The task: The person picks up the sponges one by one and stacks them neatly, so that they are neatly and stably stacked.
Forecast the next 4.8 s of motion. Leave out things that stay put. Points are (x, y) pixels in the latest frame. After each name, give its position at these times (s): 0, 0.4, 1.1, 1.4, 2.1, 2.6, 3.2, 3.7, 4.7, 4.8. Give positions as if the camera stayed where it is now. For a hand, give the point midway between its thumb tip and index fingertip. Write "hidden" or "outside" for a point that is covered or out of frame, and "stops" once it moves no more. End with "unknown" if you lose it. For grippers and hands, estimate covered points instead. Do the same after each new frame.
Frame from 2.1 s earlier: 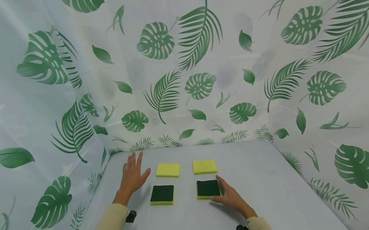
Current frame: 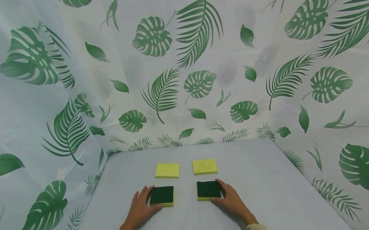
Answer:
green and yellow scouring sponge: (162, 195) (166, 190) (191, 181) (200, 181) (208, 183) (209, 185) stops
left hand: (165, 194) (168, 189) (193, 179) (201, 179) (209, 181) (210, 183) (209, 184) (177, 178) (169, 172) (169, 172)

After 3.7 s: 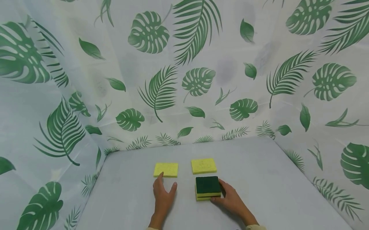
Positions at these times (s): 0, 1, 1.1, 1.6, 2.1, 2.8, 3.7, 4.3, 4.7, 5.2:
flat yellow sponge: (166, 169) (166, 169) (166, 169) (166, 170) (167, 171) (167, 173) (175, 163) (198, 168) (206, 174) (209, 180)
left hand: (176, 177) (168, 171) (168, 171) (168, 171) (168, 172) (167, 173) (175, 164) (197, 166) (205, 171) (208, 177)

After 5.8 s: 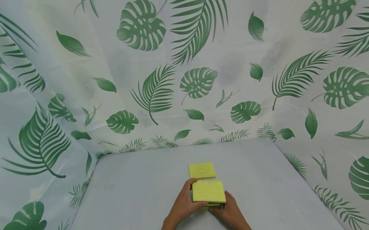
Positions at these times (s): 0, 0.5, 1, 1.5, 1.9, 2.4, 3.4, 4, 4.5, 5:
flat yellow sponge: (202, 171) (202, 171) (202, 171) (202, 171) (202, 171) (202, 171) (202, 171) (199, 168) (198, 160) (203, 161)
left hand: (208, 189) (208, 191) (198, 177) (184, 161) (188, 160) (194, 166) (200, 171) (198, 168) (196, 159) (200, 161)

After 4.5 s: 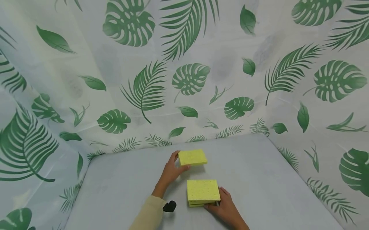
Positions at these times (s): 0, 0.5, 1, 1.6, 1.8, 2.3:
flat yellow sponge: (193, 158) (197, 159) (200, 167) (204, 181) (204, 183) (204, 186)
left hand: (191, 157) (195, 158) (197, 167) (200, 180) (201, 182) (201, 184)

